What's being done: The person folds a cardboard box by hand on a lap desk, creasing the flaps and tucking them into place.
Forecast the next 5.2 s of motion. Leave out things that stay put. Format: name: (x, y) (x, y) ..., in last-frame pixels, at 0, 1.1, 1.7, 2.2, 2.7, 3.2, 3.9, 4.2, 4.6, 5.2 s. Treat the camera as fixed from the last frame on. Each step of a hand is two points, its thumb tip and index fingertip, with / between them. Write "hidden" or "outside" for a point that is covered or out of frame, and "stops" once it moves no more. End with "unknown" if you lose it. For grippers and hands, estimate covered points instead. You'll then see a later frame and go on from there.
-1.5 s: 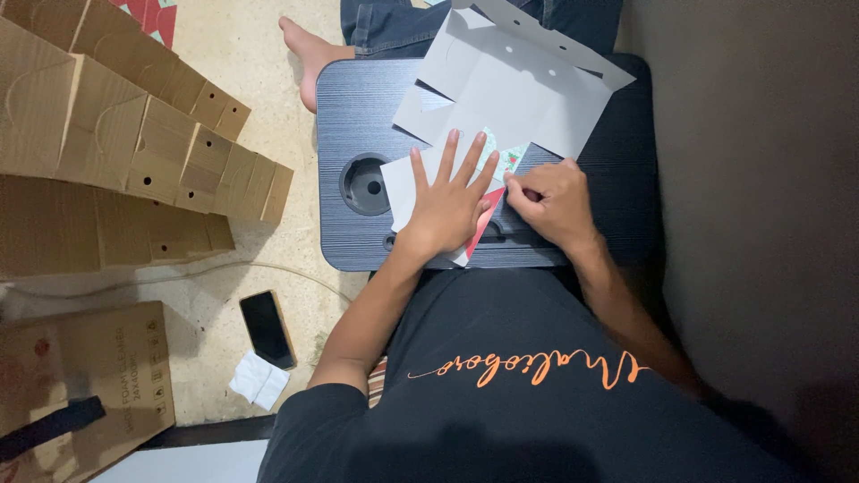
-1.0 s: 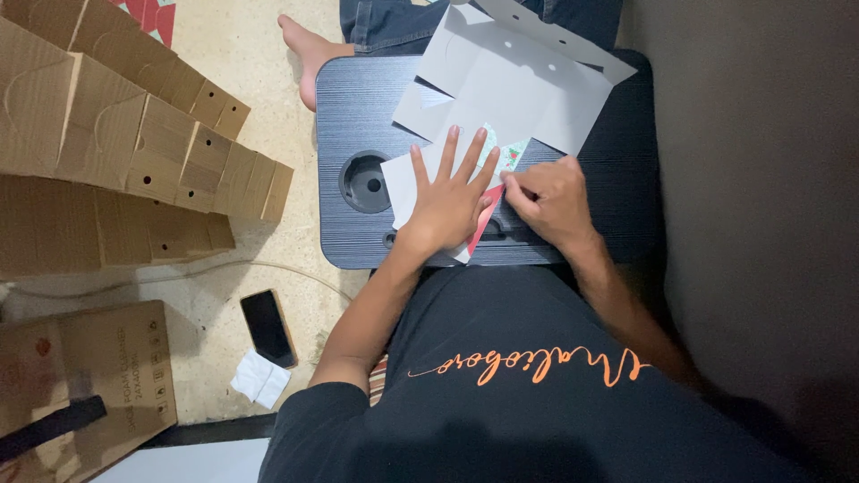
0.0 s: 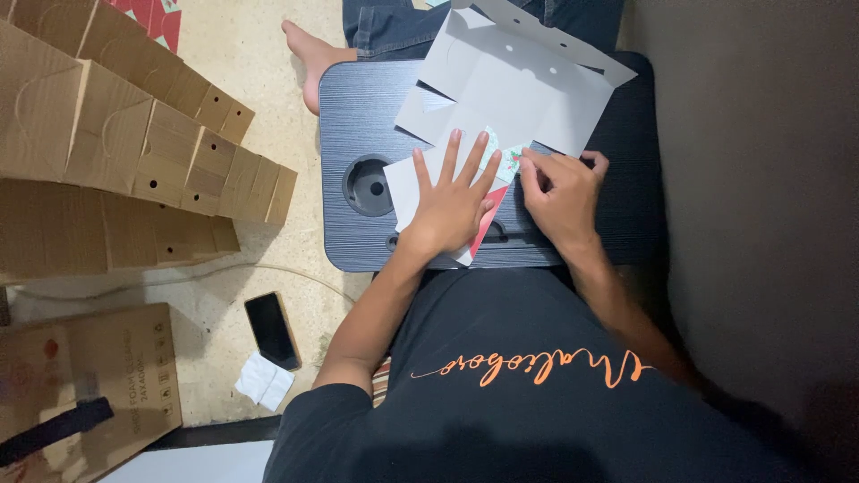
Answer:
white cardboard box blank with red and green printed flaps: (497, 114) (459, 129) (458, 120) (459, 122) (465, 135) stops
left hand: (494, 201)/(498, 157) (408, 227)/(443, 174) (489, 209)/(499, 159) (487, 167)/(472, 169) (489, 180)/(485, 133) (487, 188)/(497, 155) (497, 188)/(495, 154) (499, 189)/(494, 154) (499, 190)/(494, 154) (491, 184)/(495, 152)
right hand: (523, 160)/(522, 155) (559, 147)/(565, 122) (591, 142)/(587, 126) (575, 143)/(577, 124) (515, 166)/(522, 140) (492, 189)/(508, 136) (509, 176)/(527, 122) (511, 180)/(524, 122) (534, 155)/(524, 127) (540, 152)/(529, 121)

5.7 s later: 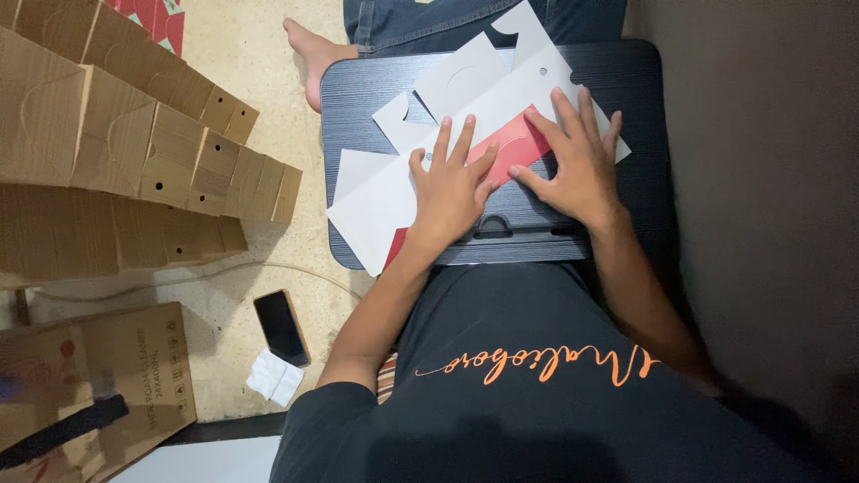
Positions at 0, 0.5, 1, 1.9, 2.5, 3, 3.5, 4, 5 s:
white cardboard box blank with red and green printed flaps: (464, 131) (465, 131) (465, 131) (466, 131) (464, 131) (464, 127) (449, 127) (439, 123) (428, 117)
left hand: (493, 182)/(494, 147) (493, 183)/(494, 148) (501, 188)/(495, 146) (505, 189)/(494, 145) (504, 187)/(497, 147) (496, 189)/(495, 151) (478, 191)/(482, 155) (468, 189)/(474, 149) (501, 194)/(527, 158)
right hand: (511, 171)/(528, 112) (554, 149)/(530, 113) (521, 167)/(528, 113) (553, 148)/(531, 115) (605, 118)/(599, 113) (629, 116)/(621, 120) (650, 126)/(615, 127) (574, 154)/(570, 126) (543, 142)/(563, 101)

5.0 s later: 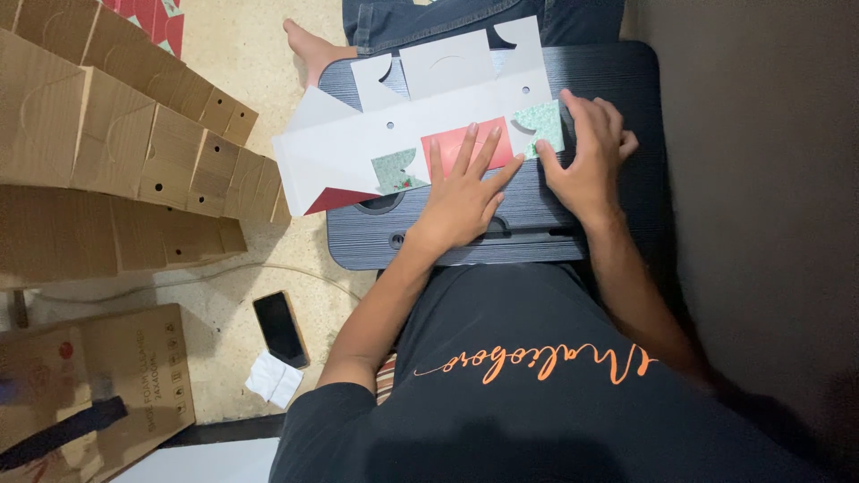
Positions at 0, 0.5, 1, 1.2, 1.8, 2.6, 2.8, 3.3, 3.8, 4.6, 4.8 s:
white cardboard box blank with red and green printed flaps: (427, 118) (426, 116) (428, 118) (427, 118) (431, 128) (428, 125) (431, 121) (440, 99) (438, 100) stops
left hand: (499, 195)/(525, 159) (502, 196)/(522, 163) (494, 200)/(519, 170) (489, 202)/(516, 173) (489, 206)/(513, 175) (417, 185)/(445, 162) (419, 183)/(442, 152) (458, 237)/(483, 209) (440, 195)/(453, 158) (411, 199)/(438, 147) (424, 196)/(441, 151)
right hand: (541, 143)/(561, 102) (526, 158)/(550, 108) (558, 153)/(550, 115) (568, 155)/(551, 113) (546, 150)/(551, 121) (518, 144)/(549, 113) (508, 129)/(557, 93) (515, 102)/(568, 52) (513, 114)/(540, 74) (450, 214)/(444, 171) (444, 221)/(434, 184)

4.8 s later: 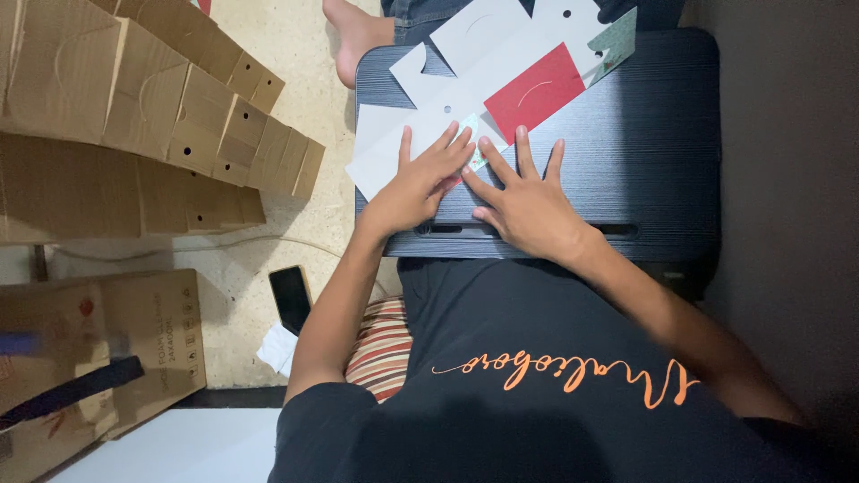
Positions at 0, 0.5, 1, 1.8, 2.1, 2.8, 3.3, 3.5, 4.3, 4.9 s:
white cardboard box blank with red and green printed flaps: (475, 89) (487, 106) (479, 103) (467, 96) (470, 92) (528, 79) (525, 75) (529, 76) (534, 75) (524, 72)
left hand: (454, 185)/(477, 139) (434, 191)/(464, 151) (413, 159)/(444, 127) (523, 215)/(519, 174) (527, 218)/(515, 168) (497, 194)/(530, 160) (532, 197)/(528, 163) stops
right hand: (473, 213)/(466, 173) (495, 209)/(492, 170) (598, 162)/(624, 118) (602, 154)/(638, 124) (587, 162)/(613, 151) (535, 214)/(537, 211) (556, 255)/(546, 223) (563, 245)/(551, 218) (562, 190)/(546, 176) (528, 192)/(538, 205)

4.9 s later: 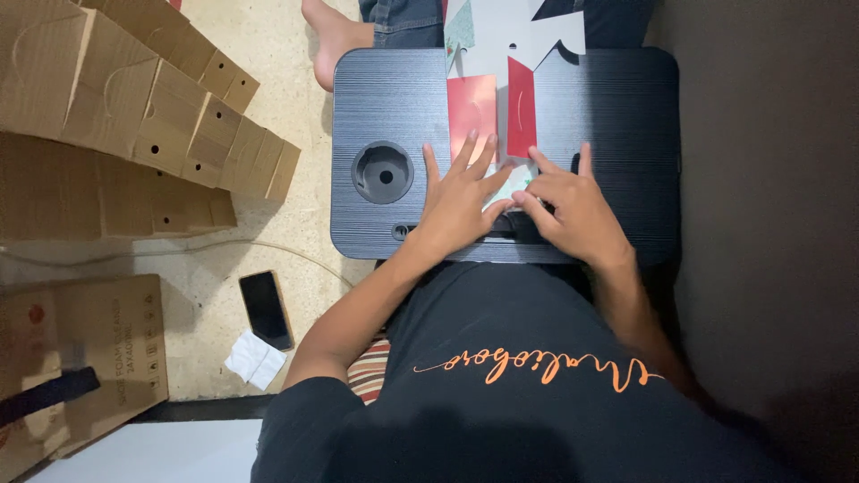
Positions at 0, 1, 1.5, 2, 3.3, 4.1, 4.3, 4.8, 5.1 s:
white cardboard box blank with red and green printed flaps: (510, 81) (499, 83) (494, 85) (496, 87) (506, 124) stops
left hand: (510, 205)/(512, 167) (508, 201)/(506, 148) (507, 201)/(504, 150) (511, 200)/(507, 145) (542, 258)/(543, 179) (524, 231)/(518, 182) (534, 236)/(537, 172) (540, 225)/(533, 161) (542, 222)/(533, 162)
right hand: (513, 197)/(523, 210) (537, 181)/(527, 155) (520, 172)/(517, 141) (523, 116)/(520, 97) (509, 200)/(513, 162) (551, 173)/(617, 104) (533, 185)/(589, 116) (534, 188)/(572, 129) (547, 174)/(590, 124)

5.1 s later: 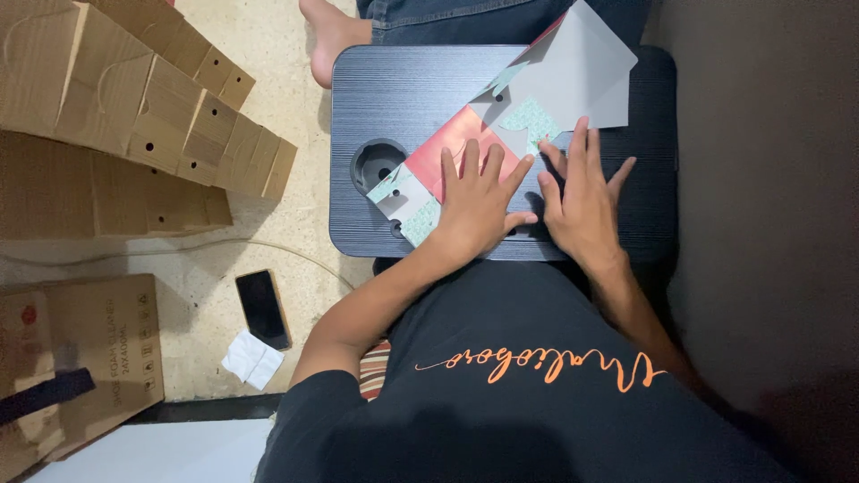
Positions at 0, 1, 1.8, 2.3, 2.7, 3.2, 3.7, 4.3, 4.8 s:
white cardboard box blank with red and green printed flaps: (499, 123) (458, 133) (456, 135) (457, 129) (456, 130) (457, 131) (474, 116) stops
left hand: (535, 220)/(526, 159) (450, 202)/(471, 178) (505, 203)/(519, 157) (528, 209)/(518, 147) (523, 205)/(517, 145) (517, 202)/(516, 146) (511, 189)/(512, 145) (470, 167)/(486, 130) (417, 171)/(462, 126)
right hand: (540, 171)/(582, 120) (508, 188)/(527, 117) (506, 191)/(518, 149) (546, 154)/(535, 136) (580, 133)/(574, 106) (541, 155)/(534, 134) (549, 126)/(538, 110) (513, 150)/(526, 113) (483, 204)/(478, 166)

